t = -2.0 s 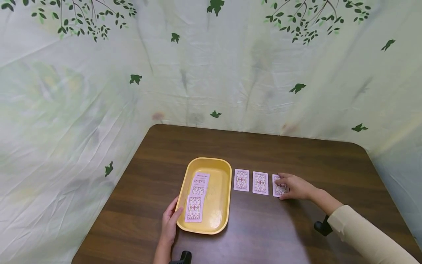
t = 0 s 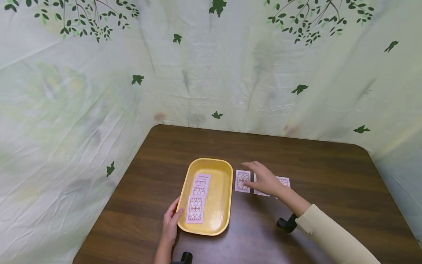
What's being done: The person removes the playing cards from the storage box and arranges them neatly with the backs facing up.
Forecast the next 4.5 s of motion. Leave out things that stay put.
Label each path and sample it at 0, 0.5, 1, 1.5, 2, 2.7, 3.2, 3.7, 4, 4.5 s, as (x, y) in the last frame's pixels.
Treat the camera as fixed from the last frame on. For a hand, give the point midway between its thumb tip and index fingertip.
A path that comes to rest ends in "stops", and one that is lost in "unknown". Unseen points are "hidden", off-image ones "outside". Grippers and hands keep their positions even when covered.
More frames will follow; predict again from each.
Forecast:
right hand: (236, 174) (209, 186) (194, 199) (187, 209) stops

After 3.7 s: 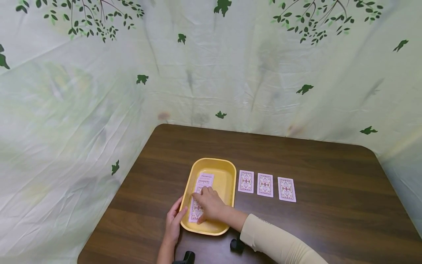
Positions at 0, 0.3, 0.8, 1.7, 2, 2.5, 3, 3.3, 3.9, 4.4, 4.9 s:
pink-backed playing card: (197, 209) (197, 209) (197, 209) (197, 209) (197, 209) (197, 210) (196, 210) (195, 211) (212, 188) (267, 183) (306, 191)
right hand: (189, 209) (188, 209) (188, 209) (189, 209) (188, 210) (188, 209) (188, 212) (186, 212) (202, 190) (257, 184) (295, 194)

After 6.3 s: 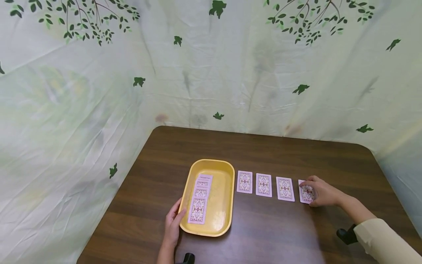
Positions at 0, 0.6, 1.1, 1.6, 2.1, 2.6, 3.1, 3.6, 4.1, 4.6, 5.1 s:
right hand: (297, 196) (296, 196) (295, 196) (296, 196) (283, 174) (239, 172) (198, 192) (187, 207) (187, 213) stops

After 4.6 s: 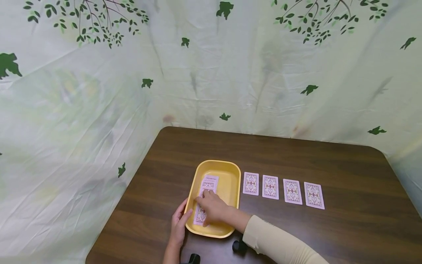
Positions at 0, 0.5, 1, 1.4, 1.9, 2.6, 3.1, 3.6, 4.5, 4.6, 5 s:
pink-backed playing card: (202, 211) (203, 212) (202, 214) (202, 214) (202, 215) (203, 215) (203, 214) (203, 215) (232, 185) (240, 184) (255, 191)
right hand: (194, 213) (194, 214) (194, 216) (194, 217) (195, 216) (195, 216) (196, 218) (194, 218) (223, 185) (229, 183) (244, 193)

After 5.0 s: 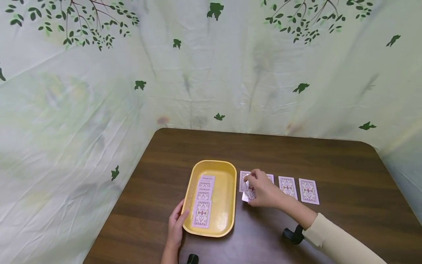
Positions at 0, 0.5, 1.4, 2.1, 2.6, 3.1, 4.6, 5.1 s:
pink-backed playing card: (250, 190) (246, 213) (246, 212) (247, 208) (247, 207) stops
right hand: (239, 192) (236, 216) (236, 216) (237, 213) (237, 211) (237, 210) (206, 191) (198, 202)

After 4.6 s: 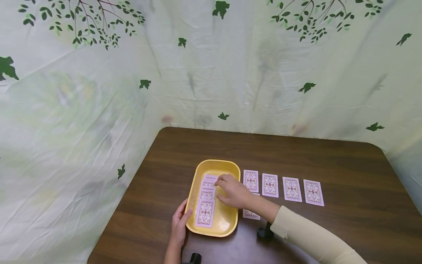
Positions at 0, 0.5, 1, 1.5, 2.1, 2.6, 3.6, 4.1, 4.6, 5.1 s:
right hand: (210, 191) (201, 202) (198, 206) (199, 207) (199, 205) (200, 203) (197, 203) stops

